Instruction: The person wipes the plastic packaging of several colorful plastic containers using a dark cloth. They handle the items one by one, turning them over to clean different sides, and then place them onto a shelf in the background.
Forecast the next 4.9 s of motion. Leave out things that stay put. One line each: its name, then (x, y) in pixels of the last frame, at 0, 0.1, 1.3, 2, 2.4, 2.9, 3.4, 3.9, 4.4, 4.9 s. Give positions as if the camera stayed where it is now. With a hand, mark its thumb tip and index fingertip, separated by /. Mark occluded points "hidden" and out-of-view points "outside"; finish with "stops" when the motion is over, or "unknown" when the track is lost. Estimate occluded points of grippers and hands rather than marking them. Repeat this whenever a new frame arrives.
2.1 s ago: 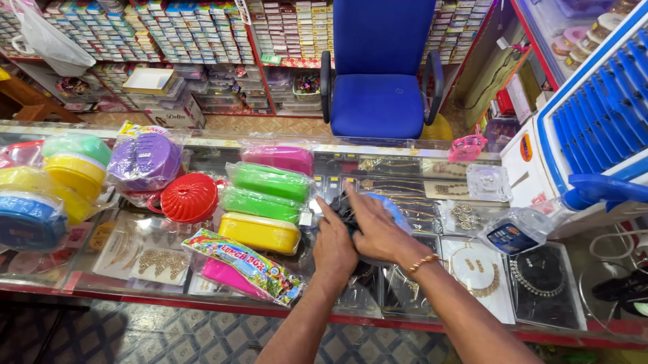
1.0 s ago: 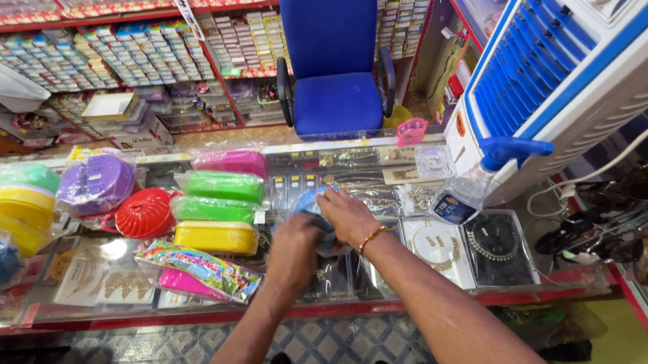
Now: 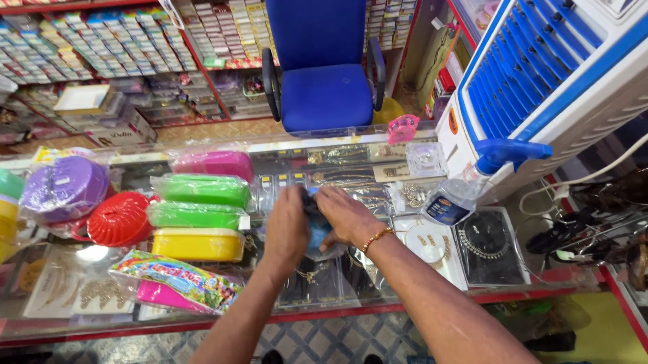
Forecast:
dark cloth: (307, 203) (304, 199) (307, 211) (346, 230) (338, 206) (328, 169) (305, 166) (375, 144) (285, 169) (346, 129)
round blue lunch box with star lid in plastic wrap: (317, 222) (316, 223) (303, 223) (322, 222) (305, 195) (296, 203) (290, 196) (326, 191) (299, 185) (308, 180)
left hand: (300, 214)/(304, 191) (298, 210)/(296, 181) (316, 241)/(282, 196) (326, 236)/(283, 217) (307, 210)/(282, 194) (298, 225)/(271, 196) (302, 209)/(281, 183) (296, 198)/(318, 193) (309, 212)/(293, 176) (311, 189)/(301, 167)
right hand: (327, 251)/(317, 198) (328, 253)/(321, 198) (313, 226)/(310, 199) (343, 242)/(350, 223) (335, 213)/(339, 190) (326, 181)/(323, 161) (307, 172)/(306, 150) (367, 140)/(381, 127) (274, 169)/(289, 147) (339, 139)/(346, 117)

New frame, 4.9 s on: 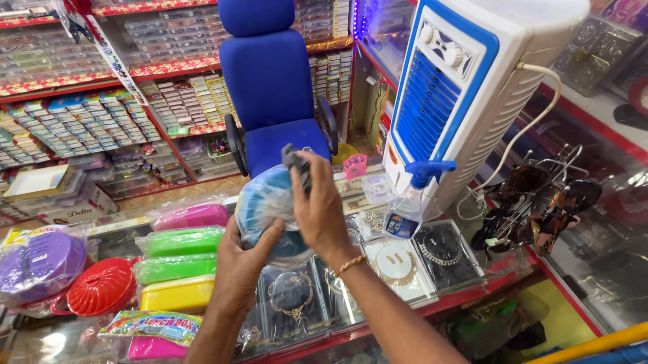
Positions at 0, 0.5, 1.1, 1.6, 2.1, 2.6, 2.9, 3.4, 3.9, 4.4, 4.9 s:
dark cloth: (297, 165) (252, 229) (314, 182) (240, 208) (246, 216) (265, 191) (223, 206) (264, 220) (283, 190) (235, 224) (244, 233)
round blue lunch box with star lid in plastic wrap: (273, 214) (253, 216) (258, 195) (266, 194) (253, 192) (255, 190) (253, 187) (233, 225) (250, 216) (277, 198) (248, 198)
left hand: (277, 221)/(266, 205) (236, 217)/(243, 213) (246, 208)/(249, 196) (244, 213)/(245, 205) (234, 209)/(240, 199) (236, 206)/(240, 199) (222, 203)/(241, 200) (213, 206)/(244, 217) (267, 239)/(243, 210) (263, 230)/(253, 211) (238, 213)/(247, 206)
right hand: (292, 173)/(295, 156) (254, 277)/(253, 220) (279, 187)/(284, 176) (252, 218)/(245, 189) (259, 221)/(247, 189) (270, 209)/(260, 181) (240, 219)/(229, 185) (262, 251)/(247, 205) (263, 210)/(271, 185) (243, 238)/(230, 211) (246, 252)/(228, 217)

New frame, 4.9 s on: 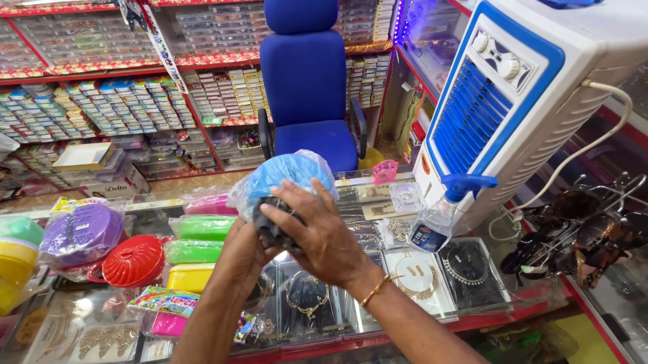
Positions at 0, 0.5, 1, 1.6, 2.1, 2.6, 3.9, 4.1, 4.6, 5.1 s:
dark cloth: (276, 222) (308, 197) (359, 206) (317, 192) (332, 229) (341, 242) (68, 235) (53, 236) (80, 241) (91, 228)
round blue lunch box with star lid in plastic wrap: (286, 189) (274, 183) (316, 181) (310, 193) (337, 213) (345, 213) (350, 225) stops
round purple lunch box with pink cartoon lid in plastic wrap: (82, 235) (82, 235) (82, 235) (82, 235) (82, 235) (82, 235) (82, 235) (75, 243) (97, 242) (98, 234)
left hand: (271, 202)/(279, 197) (285, 210)/(255, 198) (317, 226)/(287, 184) (299, 206)/(290, 192) (320, 227)/(308, 217) (331, 231)/(319, 223) (78, 234)/(77, 222) (58, 249)/(32, 236) (80, 251)/(37, 239) (65, 238)/(29, 225)
right hand: (276, 241)/(264, 206) (297, 208)/(296, 179) (341, 178)/(333, 175) (318, 192)/(314, 168) (339, 240)/(330, 213) (351, 252)/(338, 225) (71, 251)/(66, 212) (50, 242)/(54, 218) (64, 246)/(84, 233) (73, 231)/(97, 220)

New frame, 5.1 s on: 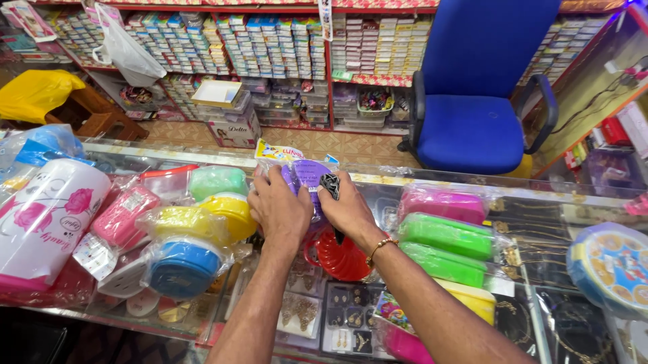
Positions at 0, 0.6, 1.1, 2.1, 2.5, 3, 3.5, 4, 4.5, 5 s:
dark cloth: (330, 186) (371, 182) outside (607, 297) (588, 298) (593, 291) (601, 299) (633, 279) (592, 273) (584, 318)
round purple lunch box with pink cartoon lid in plastic wrap: (305, 184) (322, 185) (549, 208) (522, 274) (521, 273) (536, 275) (523, 272) (543, 281) (538, 282) (553, 282)
left hand: (305, 190)/(275, 168) (330, 174)/(286, 163) (595, 224)/(550, 183) (575, 324)/(549, 284) (559, 316)/(544, 278) (593, 339)/(568, 280) (593, 340)/(542, 284) (600, 345)/(560, 288) (599, 341)/(559, 289) (593, 338)/(549, 282)
right hand: (320, 187)/(331, 176) (360, 186)/(369, 178) (640, 200)/(610, 201) (606, 312)/(606, 276) (575, 323)/(585, 286) (598, 323)/(595, 286) (609, 322)/(605, 292) (631, 305)/(637, 274) (606, 303)/(594, 275) (604, 338)/(590, 308)

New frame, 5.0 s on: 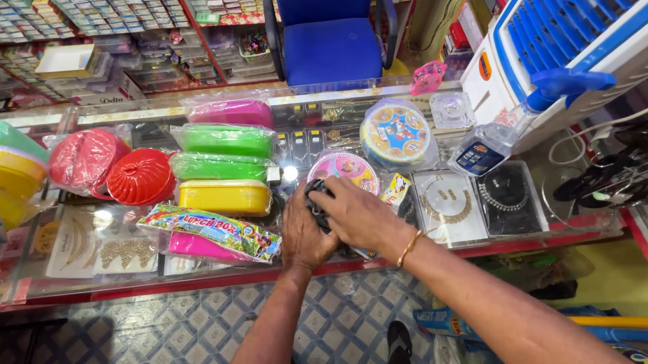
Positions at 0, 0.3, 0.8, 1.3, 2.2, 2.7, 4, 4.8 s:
dark cloth: (317, 199) (353, 160) (331, 165) (301, 168) (369, 158) (378, 191) (341, 148) (329, 147)
left hand: (344, 216)/(304, 178) (348, 217)/(306, 181) (349, 217)/(303, 177) (348, 216)/(307, 185) (351, 207)/(306, 168) (335, 181)/(342, 144) (363, 215)/(313, 167) (364, 212)/(315, 169)
right hand: (336, 211)/(318, 189) (357, 180)/(350, 158) (341, 183)/(335, 167) (317, 181)/(302, 167) (373, 176)/(369, 154) (372, 203)/(384, 186) (349, 176)/(342, 158) (342, 180)/(333, 160)

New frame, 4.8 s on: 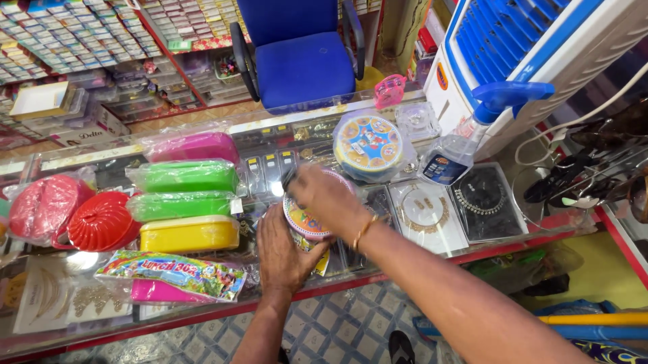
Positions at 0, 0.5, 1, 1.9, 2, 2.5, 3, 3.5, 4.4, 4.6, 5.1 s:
dark cloth: (291, 179) (317, 170) (330, 193) (341, 180) (355, 190) (341, 200) (268, 190) (302, 116) (387, 142) (379, 123) (313, 185)
round purple lunch box with pink cartoon lid in plastic wrap: (316, 206) (312, 203) (313, 204) (314, 199) (317, 199) (304, 210) (285, 180) (285, 187) (298, 172) (301, 173) (300, 190)
left hand: (333, 242)/(279, 202) (331, 243)/(279, 203) (325, 243)/(277, 205) (329, 240)/(277, 201) (332, 240)/(278, 201) (304, 218)/(266, 207) (297, 204)/(270, 185) (303, 208)/(267, 175) (276, 184)/(278, 176) (283, 186)/(275, 175) (280, 211)/(278, 198)
right hand: (307, 211)/(296, 192) (321, 197)/(313, 186) (337, 217)/(324, 197) (348, 204)/(337, 185) (361, 207)/(356, 182) (342, 212)/(341, 193) (285, 195)/(269, 179) (300, 149)/(292, 130) (361, 136)/(374, 126) (363, 158)/(369, 131) (319, 223)/(310, 189)

